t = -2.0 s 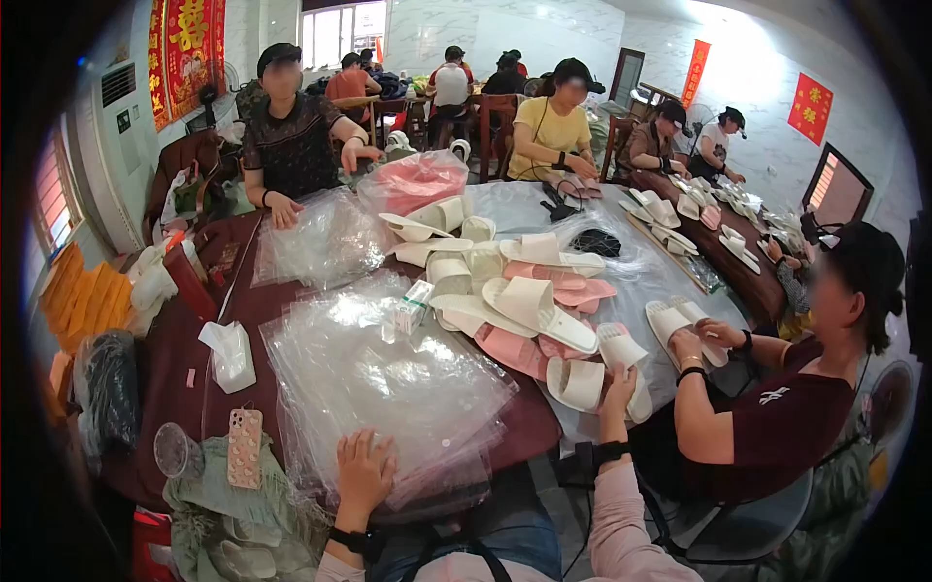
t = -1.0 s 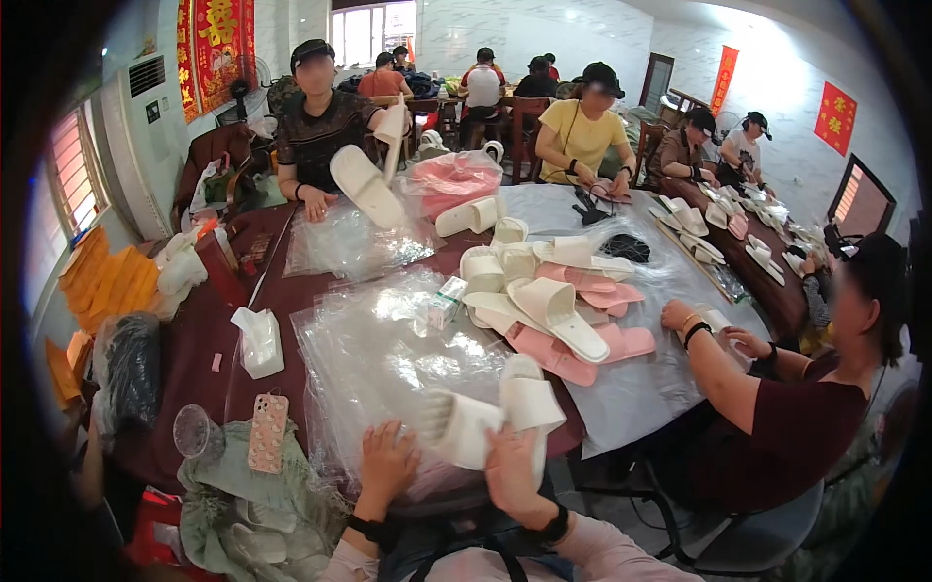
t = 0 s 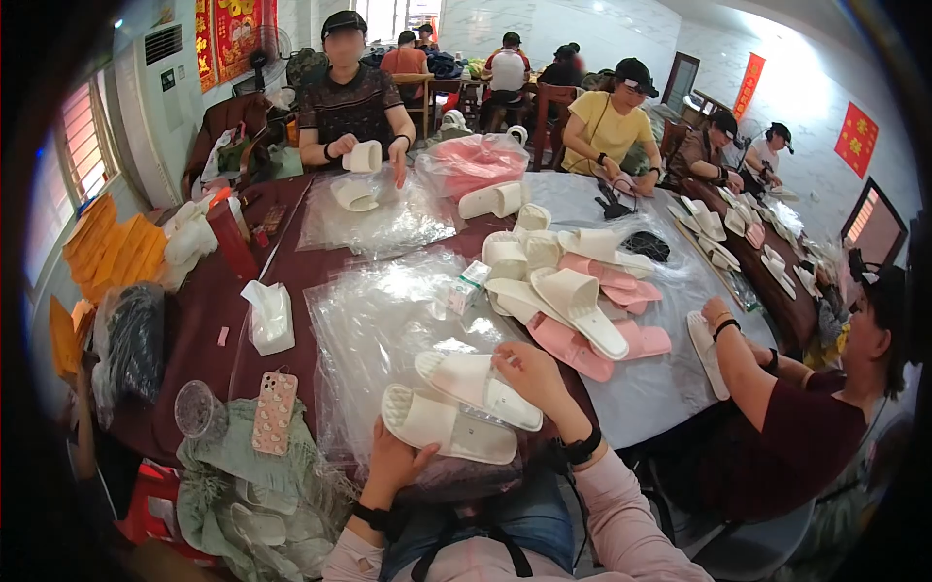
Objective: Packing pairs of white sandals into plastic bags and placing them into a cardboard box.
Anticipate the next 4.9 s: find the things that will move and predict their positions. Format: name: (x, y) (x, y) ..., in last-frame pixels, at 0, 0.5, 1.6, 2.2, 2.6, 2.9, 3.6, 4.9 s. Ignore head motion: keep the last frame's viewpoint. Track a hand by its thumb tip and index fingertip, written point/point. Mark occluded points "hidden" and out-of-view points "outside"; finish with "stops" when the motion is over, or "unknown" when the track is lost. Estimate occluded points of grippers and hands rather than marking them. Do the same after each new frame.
pair of white sandals: (462, 407) (452, 391) (473, 397) (472, 397) (470, 395) (470, 398) (489, 406) (506, 487)
clear plastic bag: (408, 335) (408, 335) (408, 335) (408, 335) (408, 335) (408, 335) (408, 335) (432, 363)
bundle of labels with green band: (472, 279) (472, 279) (472, 279) (463, 271) (452, 262) stops
left hand: (439, 446)/(429, 417) (439, 447)/(426, 416) (431, 368)/(428, 348) (448, 292)/(463, 286) (429, 287)/(437, 279) (426, 322)/(432, 307) (425, 453)/(426, 432) (436, 429)/(435, 419)
right hand: (496, 360)/(499, 353) (469, 386)/(478, 371) (469, 411)/(475, 387) (472, 419)/(475, 386) (470, 421)/(471, 388) (469, 417)/(474, 388) (502, 412)/(501, 403) (517, 483)/(507, 472)

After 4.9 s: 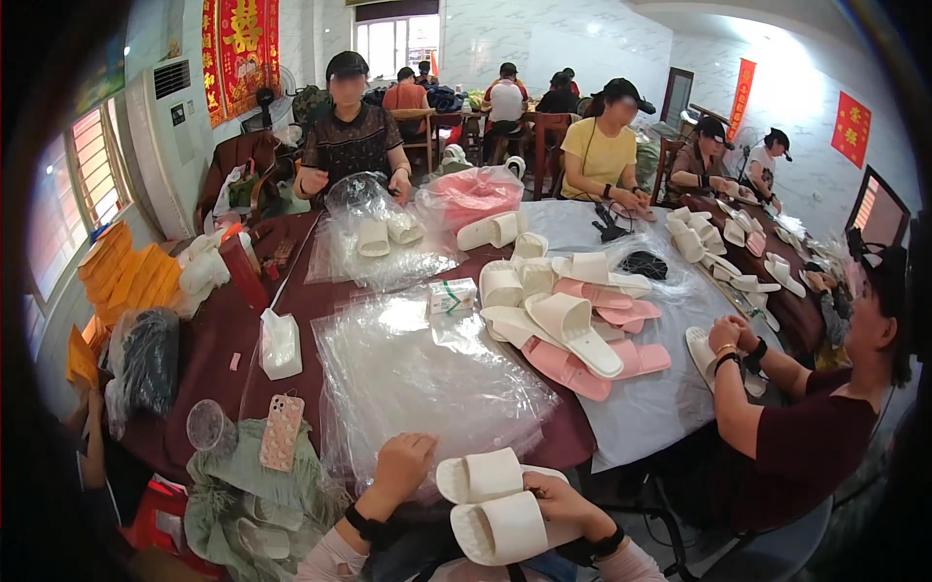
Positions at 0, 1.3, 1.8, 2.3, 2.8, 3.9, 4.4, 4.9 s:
pair of white sandals: (504, 505) (482, 428) (481, 418) (461, 404) (457, 413) (453, 398) stops
left hand: (435, 450)/(434, 440) (495, 499)/(512, 489) (431, 443)/(414, 421) (440, 444)/(446, 438) (432, 447)/(438, 435) (444, 456)/(448, 439) stops
right hand: (514, 501)/(504, 490) (487, 442)/(495, 441) (489, 433)/(489, 422) (456, 418)/(468, 399) (461, 476)/(455, 448) (489, 465)/(491, 431) (478, 458)/(489, 426) (515, 481)/(525, 444)

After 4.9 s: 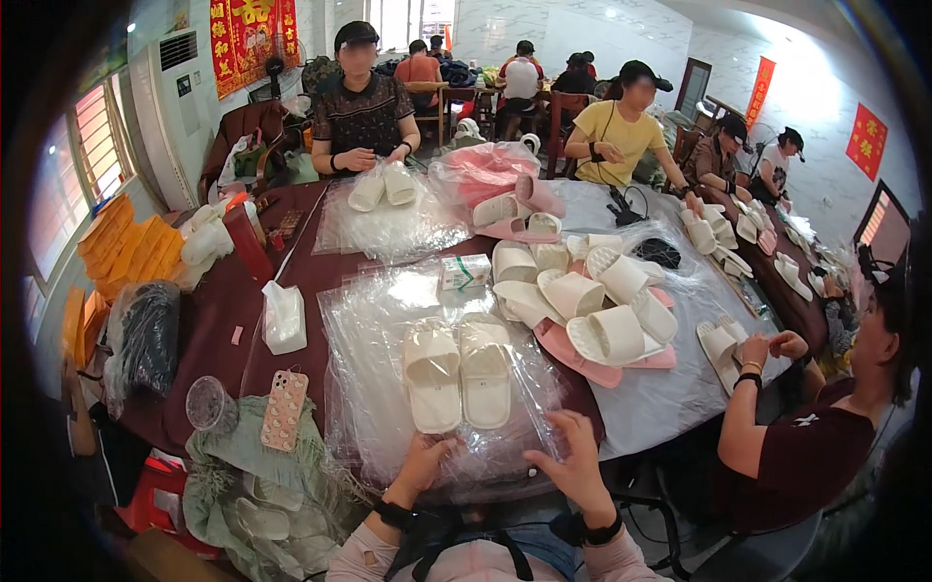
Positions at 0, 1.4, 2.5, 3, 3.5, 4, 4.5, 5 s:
pair of white sandals: (459, 375) (472, 381) (392, 373) (260, 477) (255, 517) (271, 506) hidden hidden
clear plastic bag: (456, 375) (466, 381) (393, 381) (264, 483) (263, 521) (284, 509) hidden hidden
left hand: (452, 442)/(454, 427) (453, 431)/(478, 431) (424, 461)/(424, 452) (340, 527)/(343, 523) (321, 546)/(320, 539) (327, 521)/(321, 523) (287, 508)/(270, 509) (440, 438)/(441, 420)
right hand: (526, 467)/(537, 429) (469, 452)/(473, 427) (486, 427)/(493, 397) (474, 426)/(481, 395) (474, 425)/(482, 395) (477, 428)/(485, 400) (460, 431)/(471, 402) (459, 430)/(469, 401)

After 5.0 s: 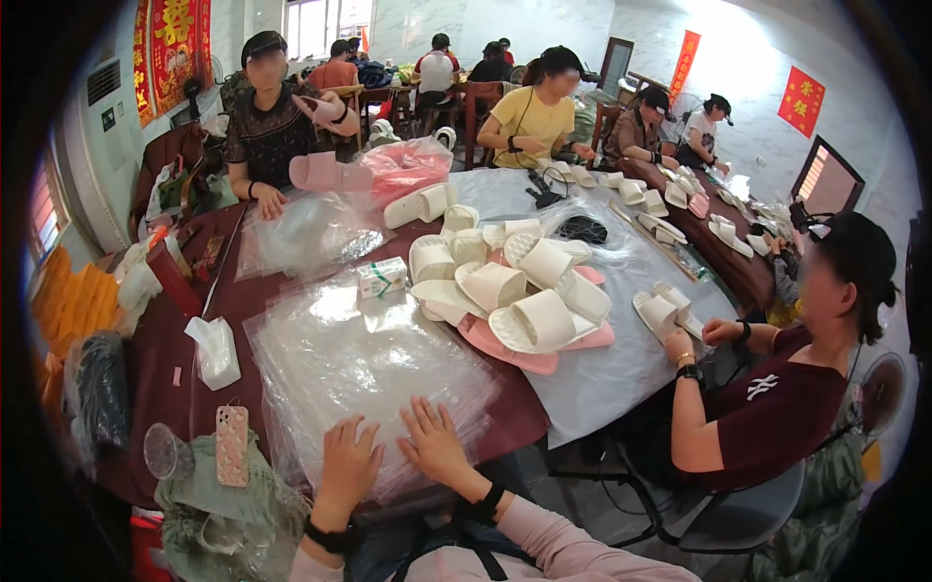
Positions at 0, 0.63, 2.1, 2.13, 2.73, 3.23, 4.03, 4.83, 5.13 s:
pair of white sandals: (550, 308) (550, 308) (528, 330) (524, 338) (425, 401) (427, 391) (422, 394) (473, 480) (471, 486)
left hand: (382, 451)/(379, 433) (386, 448)/(384, 430) (387, 447)/(385, 430) (388, 447)/(386, 429) (391, 449)/(386, 430) (392, 450)/(383, 430) (404, 455)/(386, 431) (411, 460)/(404, 434) (395, 452)/(385, 425)
right hand: (401, 439)/(406, 408) (475, 370)/(492, 343) (555, 339)/(556, 315) (553, 348)/(553, 321) (437, 392)/(439, 386) (437, 377)/(438, 386) (432, 395)/(433, 390) (494, 482)/(479, 465) (493, 488)/(475, 473)

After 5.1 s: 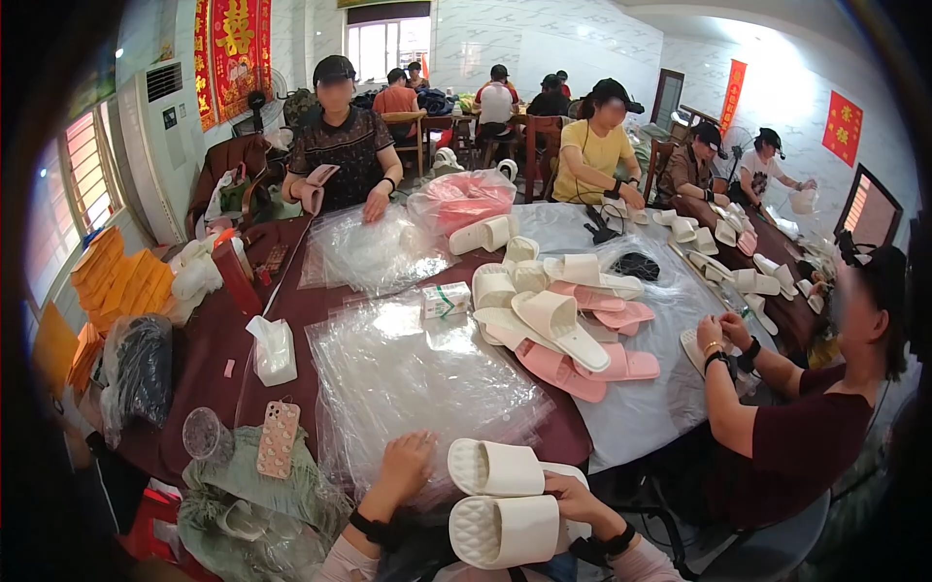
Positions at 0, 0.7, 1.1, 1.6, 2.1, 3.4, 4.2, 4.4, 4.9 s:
pair of white sandals: (510, 502) (497, 464) (496, 461) (466, 433) (461, 420) (447, 415) stops
clear plastic bag: (422, 387) (425, 394) (430, 395) (438, 400) (440, 403) (442, 398) (445, 399) (441, 400) (425, 400)
left hand: (439, 464)/(434, 438) (425, 440)/(426, 417) (437, 446)/(442, 420) (447, 457)/(456, 431) (469, 486)/(481, 462) (427, 482)/(421, 449) stops
right hand: (530, 505)/(515, 489) (511, 469)/(503, 452) (485, 469)/(488, 457) (469, 438)/(475, 430) (464, 431)/(472, 421) (488, 474)/(480, 431) (489, 455)/(480, 426) (489, 452)/(483, 425) (495, 459)/(481, 432)

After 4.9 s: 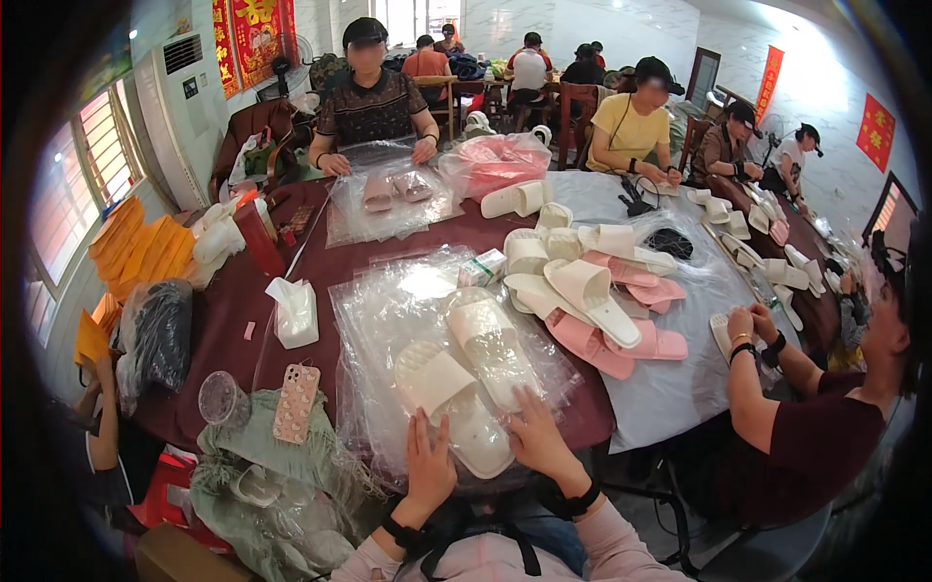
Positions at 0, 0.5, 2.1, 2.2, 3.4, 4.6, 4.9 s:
left hand: (444, 452)/(446, 417) (441, 456)/(447, 419) (431, 448)/(453, 431) (432, 449)/(454, 432) (444, 451)/(426, 417) (453, 456)/(457, 437) (455, 457)/(459, 436)
right hand: (516, 432)/(505, 402) (499, 473)/(474, 429) (498, 434)/(481, 396) (497, 434)/(481, 396) (495, 423)/(492, 395) (484, 433)/(475, 393) (476, 432)/(466, 393)

